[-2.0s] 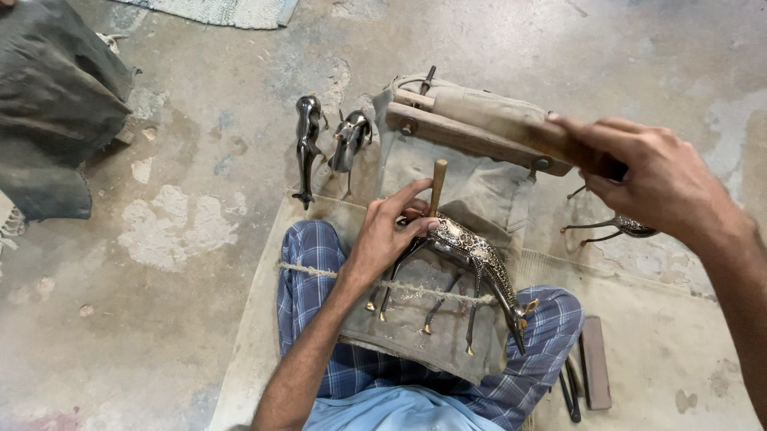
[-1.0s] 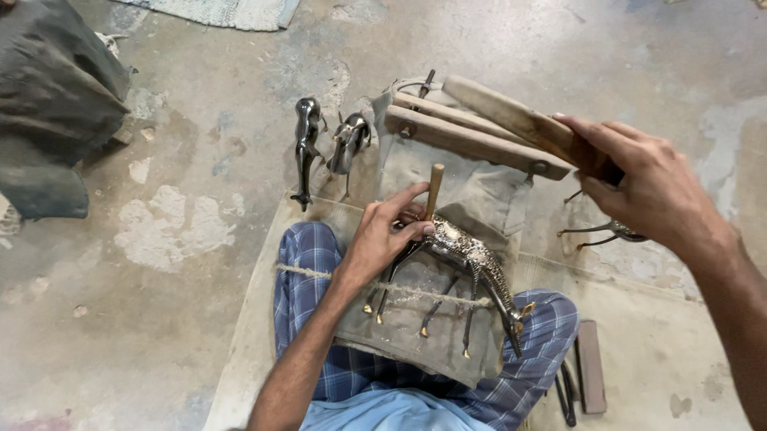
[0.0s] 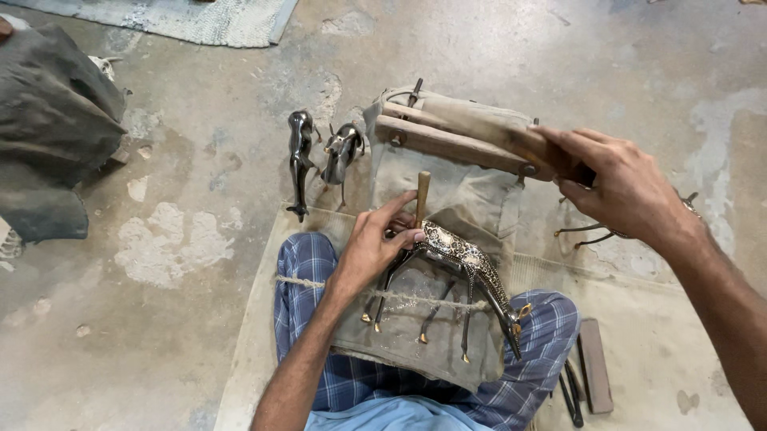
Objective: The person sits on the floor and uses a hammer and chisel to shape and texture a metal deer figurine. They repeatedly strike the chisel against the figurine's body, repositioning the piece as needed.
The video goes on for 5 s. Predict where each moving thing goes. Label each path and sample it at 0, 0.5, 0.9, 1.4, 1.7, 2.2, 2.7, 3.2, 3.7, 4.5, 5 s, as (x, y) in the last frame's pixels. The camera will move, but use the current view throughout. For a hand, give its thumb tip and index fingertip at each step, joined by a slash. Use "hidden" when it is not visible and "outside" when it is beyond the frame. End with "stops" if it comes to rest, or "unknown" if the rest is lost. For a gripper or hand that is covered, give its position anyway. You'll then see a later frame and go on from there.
long wooden mallet stick: (554, 156) (550, 153) (553, 175) (552, 176) (549, 167) (548, 168) (543, 167) (541, 169) (536, 165) (548, 190) (542, 186)
small metal chisel: (421, 201) (420, 200) (418, 202) (418, 204) (417, 204) (416, 206) (415, 206) (413, 209) (411, 210) (412, 214) (409, 216)
left hand: (424, 235)/(416, 192) (423, 235)/(417, 193) (422, 236)/(415, 194) (421, 237)/(412, 194) (421, 239)/(412, 195) (417, 240)/(412, 197) (416, 240)/(411, 197) (415, 243)/(411, 199) (414, 244)/(410, 201) (411, 249)/(409, 206) (410, 251)/(408, 208)
right hand: (559, 186)/(546, 130) (561, 184)/(542, 129) (570, 196)/(538, 159) (573, 198)/(541, 162) (560, 191)/(536, 151) (562, 192)/(537, 150) (563, 194)/(537, 148) (558, 198)/(534, 147) (551, 202)/(531, 145) (550, 219)/(527, 170) (553, 219)/(534, 169)

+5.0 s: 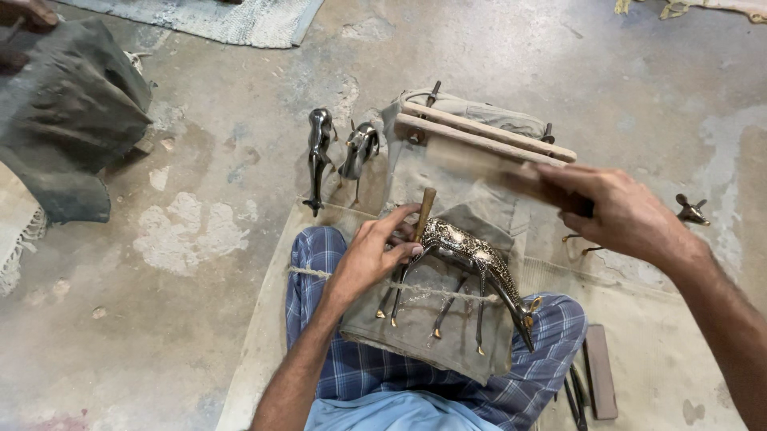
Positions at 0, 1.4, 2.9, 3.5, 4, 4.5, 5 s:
long wooden mallet stick: (554, 192) (484, 308) (553, 217) (573, 214) (559, 196) (556, 189) (570, 193)
small metal chisel: (423, 215) (396, 289) (425, 212) stops
left hand: (423, 250)/(422, 208) (387, 324)/(394, 273) (423, 234)/(426, 194) stops
right hand: (564, 224)/(546, 175) (480, 345)/(495, 327) (550, 250)/(556, 192) (566, 231)/(539, 186) (565, 221)/(541, 179) (568, 221)/(546, 172) (579, 219)/(552, 172)

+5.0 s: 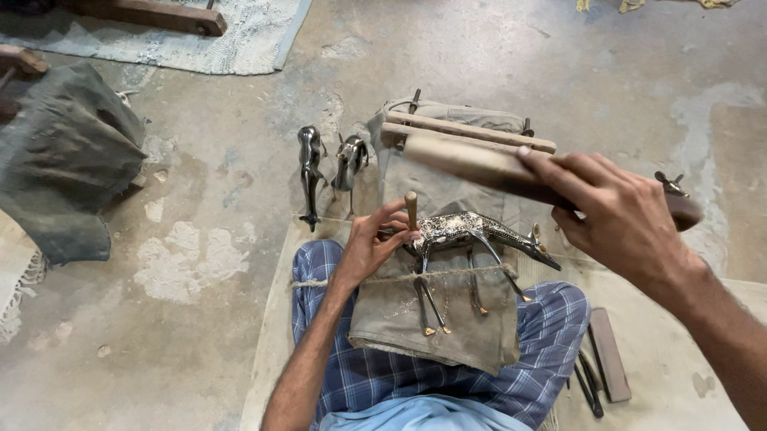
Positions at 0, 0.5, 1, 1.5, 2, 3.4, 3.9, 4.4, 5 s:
long wooden mallet stick: (545, 181) (553, 184) (557, 186) (563, 191) (561, 192) (556, 185) (561, 187) (562, 188) (554, 186)
small metal chisel: (412, 213) (414, 211) (417, 212) (420, 212) (422, 213) (426, 216) stops
right hand: (557, 204)/(526, 163) (561, 209)/(532, 159) (560, 207)/(532, 161) (567, 214)/(528, 173) (566, 210)/(530, 164) (564, 215)/(543, 164) (565, 217)/(545, 169) (565, 218)/(543, 168) (563, 219)/(536, 175)

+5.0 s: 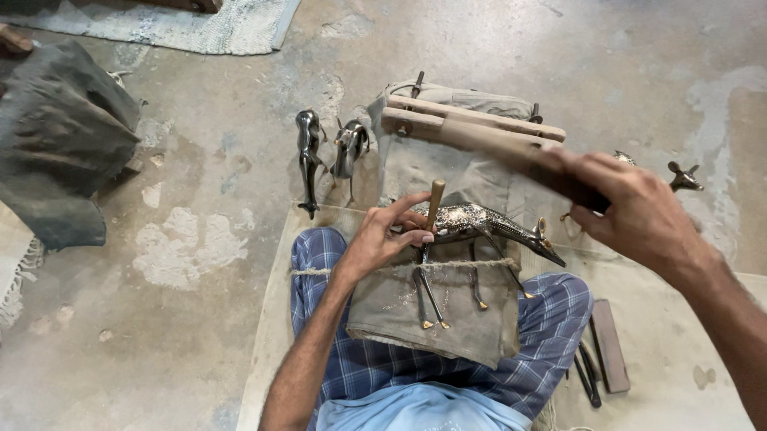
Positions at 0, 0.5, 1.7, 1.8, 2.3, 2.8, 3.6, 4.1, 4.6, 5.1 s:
long wooden mallet stick: (566, 176) (569, 173) (578, 183) (568, 172) (568, 173) (566, 172) (556, 176) (533, 246) (561, 265) (570, 276)
small metal chisel: (433, 208) (432, 211) (432, 210) (431, 211) (431, 211) (430, 212) (424, 215) (347, 225) (385, 245) (400, 212)
twine rope: (405, 267) (405, 267) (405, 267) (405, 267) (405, 267) (405, 267) (405, 267) (405, 267) (432, 264) (440, 239)
left hand: (429, 237)/(431, 193) (429, 240)/(430, 196) (430, 242)/(430, 197) (430, 242)/(430, 197) (430, 244)/(427, 198) (430, 244)/(425, 199) (427, 248)/(419, 203) (370, 235)/(370, 225) (401, 259)/(401, 234) (410, 218)/(418, 206)
right hand: (574, 210)/(547, 164) (576, 209)/(554, 162) (580, 208)/(552, 162) (578, 209)/(558, 156) (575, 210)/(555, 154) (571, 208)/(545, 151) (569, 212)/(534, 164) (534, 283)/(537, 245) (541, 296)/(550, 245) (546, 298)/(560, 270)

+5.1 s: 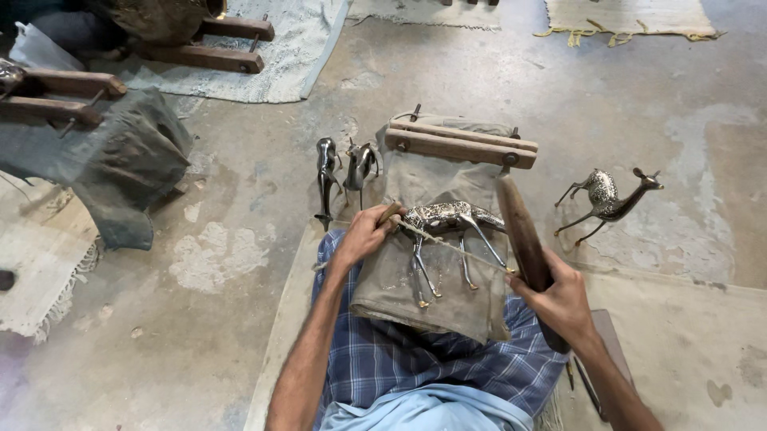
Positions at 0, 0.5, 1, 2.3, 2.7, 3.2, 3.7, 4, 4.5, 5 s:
long wooden mallet stick: (531, 261) (535, 243) (489, 265) (479, 216) (487, 204) (486, 196) (472, 196) (495, 195) (475, 187) (488, 193)
small metal chisel: (388, 215) (351, 217) (325, 209) (384, 233) (384, 233) (387, 231) (385, 233) (383, 232) (381, 234) (377, 238)
metal deer figurine with outstretched neck: (448, 217) (436, 236) (419, 230) (395, 228) stops
twine rope: (419, 232) (410, 230) (386, 238) (398, 242) stops
left hand: (397, 221)/(404, 211) (372, 231)/(367, 219) (329, 218)/(338, 210) (392, 252)/(382, 222) (390, 250)/(381, 220) (391, 251)/(384, 219) (389, 251)/(382, 219) (388, 251)/(380, 220) (387, 252)/(377, 219) (383, 253)/(376, 224)
right hand: (512, 281)/(523, 257) (511, 263)/(518, 251) (465, 303)/(465, 278) (484, 237)/(471, 190) (497, 224)/(468, 182) (498, 215)/(464, 178) (488, 218)/(453, 178) (494, 206)/(454, 180) (490, 218)/(454, 172) (491, 211)/(445, 185)

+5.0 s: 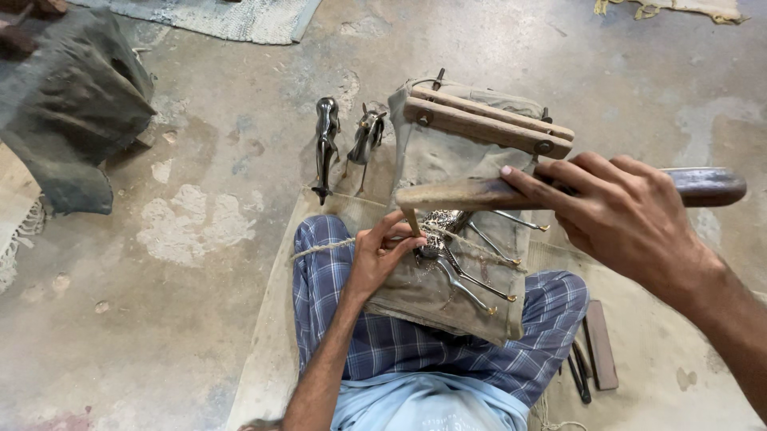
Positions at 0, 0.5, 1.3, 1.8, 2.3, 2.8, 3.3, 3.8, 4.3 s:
long wooden mallet stick: (563, 192) (562, 189) (538, 184) (524, 182) (537, 177) (511, 178) (531, 178) (609, 296) (522, 380)
small metal chisel: (412, 224) (410, 228) (403, 229) (400, 231) (399, 235) (399, 236) (397, 234) (330, 218) (405, 220)
left hand: (417, 241)/(413, 209) (416, 243)/(408, 211) (410, 247)/(402, 214) (411, 245)/(403, 216) (409, 247)/(403, 221) (408, 248)/(398, 220) (401, 243)/(390, 222) (349, 220)/(347, 218) (422, 223)/(425, 207)
right hand: (558, 211)/(516, 178) (548, 208)/(510, 172) (535, 199)/(489, 166) (525, 196)/(481, 168) (522, 191)/(469, 167) (499, 192)/(454, 165) (511, 200)/(459, 172) (585, 307)/(604, 281) (559, 303)/(562, 280)

